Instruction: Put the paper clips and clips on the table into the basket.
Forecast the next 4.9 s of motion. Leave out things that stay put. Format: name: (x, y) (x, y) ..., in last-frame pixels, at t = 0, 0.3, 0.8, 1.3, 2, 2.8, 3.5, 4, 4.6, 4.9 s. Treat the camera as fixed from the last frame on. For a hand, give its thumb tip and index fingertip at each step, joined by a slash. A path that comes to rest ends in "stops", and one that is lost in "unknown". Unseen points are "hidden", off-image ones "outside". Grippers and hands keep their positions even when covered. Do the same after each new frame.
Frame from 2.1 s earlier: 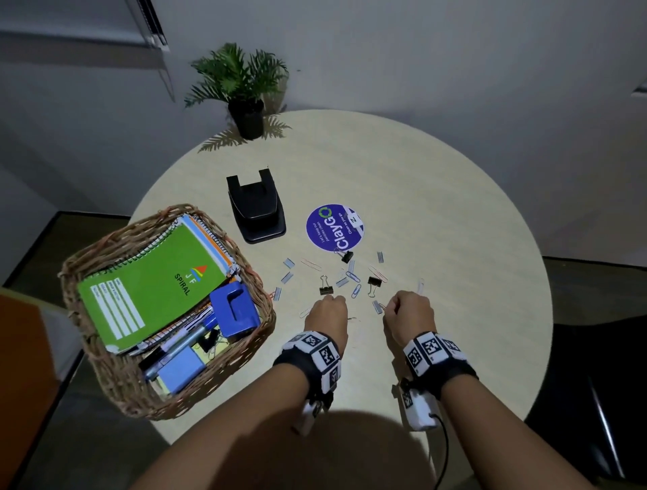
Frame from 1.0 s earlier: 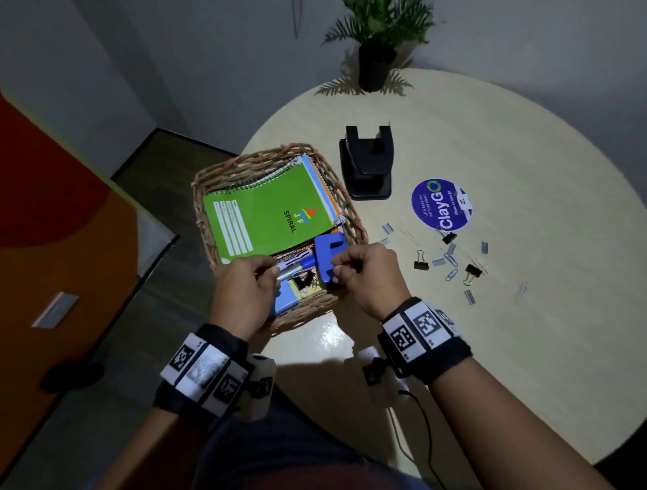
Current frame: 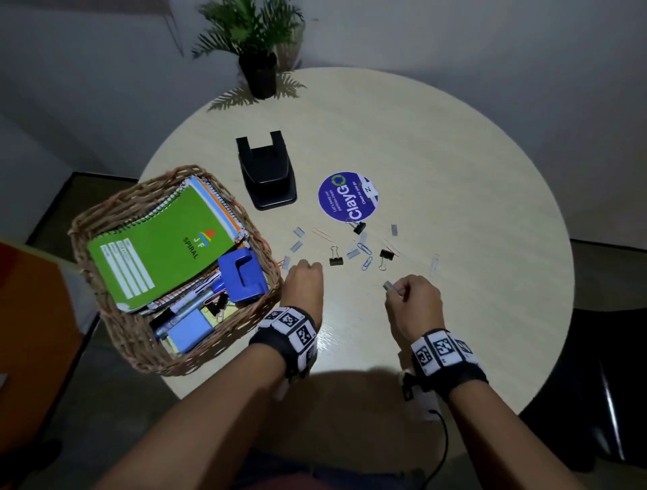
blue paper clip: (388, 287) (372, 275) (228, 288) hidden hidden hidden hidden hidden hidden hidden
pale pink paper clip: (434, 266) (434, 266) (434, 266) (434, 266) (434, 266) (229, 283) hidden hidden hidden hidden
left hand: (310, 294)/(315, 275) (318, 297)/(319, 278) (187, 310)/(199, 311) (277, 274)/(272, 263) (348, 261)/(335, 265) (167, 299)/(175, 297) (276, 333)/(283, 320) (318, 287)/(292, 252) (308, 313)/(317, 291) (200, 275)/(207, 264)
right hand: (391, 286)/(394, 294) (377, 280)/(376, 283) (242, 290)/(234, 288) (348, 274)/(336, 268) (426, 266)/(434, 271) (240, 293)/(233, 291) (355, 304)/(368, 302) (367, 309)/(362, 313) (366, 286)/(359, 292) (287, 265)/(289, 268)

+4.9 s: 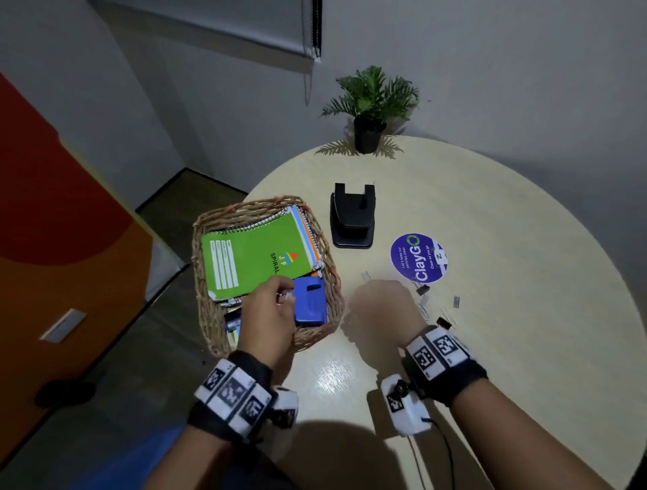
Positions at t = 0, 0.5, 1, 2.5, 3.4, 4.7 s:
black binder clip: (444, 323) (444, 323) (440, 319) (437, 332) (328, 303) hidden
left hand: (286, 292)/(293, 284) (257, 291)/(270, 291) (375, 294)/(375, 286) (379, 315)/(381, 310) (267, 294)/(274, 289) (329, 282)/(327, 277)
right hand: (355, 306)/(356, 308) (304, 309)/(290, 310) (447, 323)/(442, 310) (443, 338)/(442, 341) (338, 304)/(327, 291) (416, 320)/(405, 322)

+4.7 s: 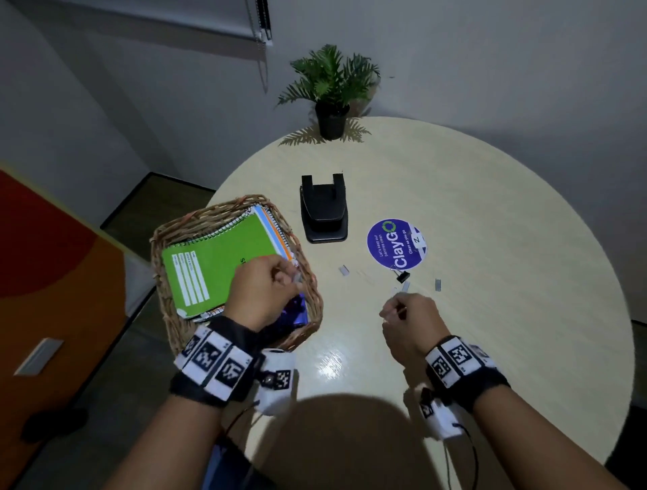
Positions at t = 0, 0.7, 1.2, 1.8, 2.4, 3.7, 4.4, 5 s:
left hand: (299, 287)/(296, 283) (308, 287)/(304, 272) (351, 286)/(350, 279) (309, 295)/(306, 292) (237, 288)/(236, 282) (355, 336)/(359, 326) (217, 329)/(222, 318) (391, 302)/(386, 293)
right hand: (396, 312)/(385, 316) (361, 300)/(354, 291) (425, 314)/(428, 314) (407, 307)/(401, 310) (293, 309)/(277, 297) (431, 323)/(424, 325) (281, 310)/(270, 309) (410, 319)/(406, 314)

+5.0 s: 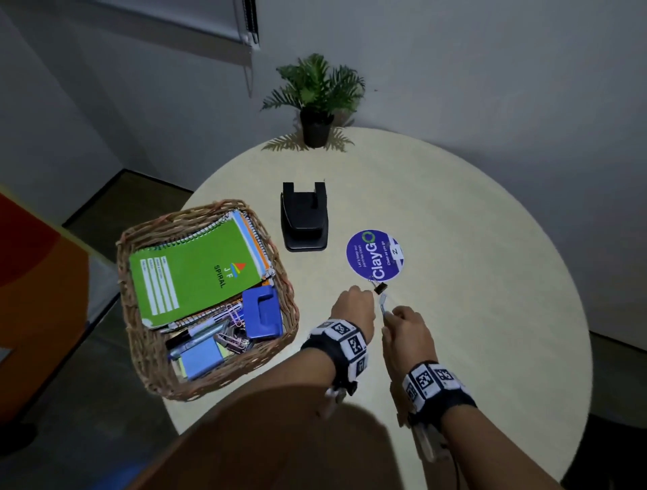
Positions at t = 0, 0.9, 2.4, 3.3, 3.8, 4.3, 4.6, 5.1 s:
left hand: (370, 313)/(365, 303) (369, 318)/(367, 304) (373, 271)/(377, 259) (267, 297)/(268, 289) (206, 332)/(209, 321) (159, 339)/(163, 329) (165, 342)/(171, 332) (175, 313)/(183, 301)
right hand: (387, 330)/(384, 325) (391, 317)/(386, 325) (393, 315)/(381, 290) (333, 316)/(322, 312) (280, 299)/(278, 276) (370, 301)/(370, 302) (338, 287)/(336, 291) (261, 289)/(250, 281)

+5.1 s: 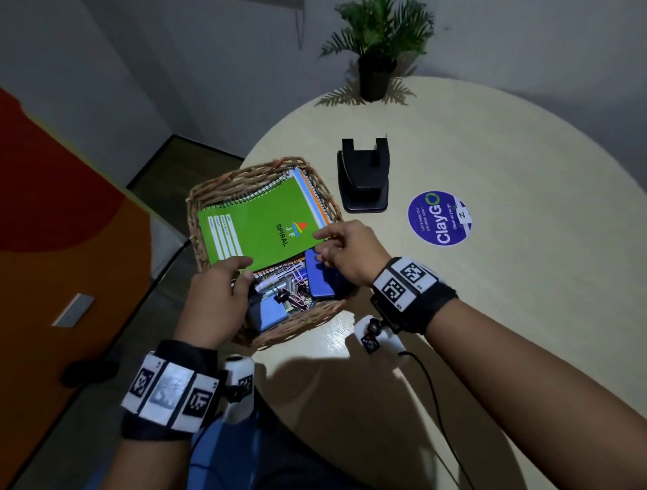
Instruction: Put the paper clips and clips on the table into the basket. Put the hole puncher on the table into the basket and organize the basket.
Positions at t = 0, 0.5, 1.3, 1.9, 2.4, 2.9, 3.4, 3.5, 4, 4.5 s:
woven wicker basket: (273, 251) (273, 251) (273, 251) (273, 251) (272, 256) (281, 256) (414, 185) (452, 153) (505, 109) (477, 121)
black hole puncher: (363, 176) (363, 176) (328, 163) (266, 239) (274, 242) stops
left hand: (249, 267)/(254, 256) (347, 145)/(344, 143) (321, 186)/(307, 161) (252, 246)/(241, 236) (210, 281)/(234, 290) unknown
right hand: (326, 248)/(315, 240) (398, 187)/(400, 179) (353, 183)/(348, 171) (286, 254)/(290, 241) (337, 264)/(342, 261) (359, 266)/(348, 266) (484, 227)/(473, 217) (514, 206)/(503, 198) (546, 157)/(538, 153) (518, 154)/(509, 153)

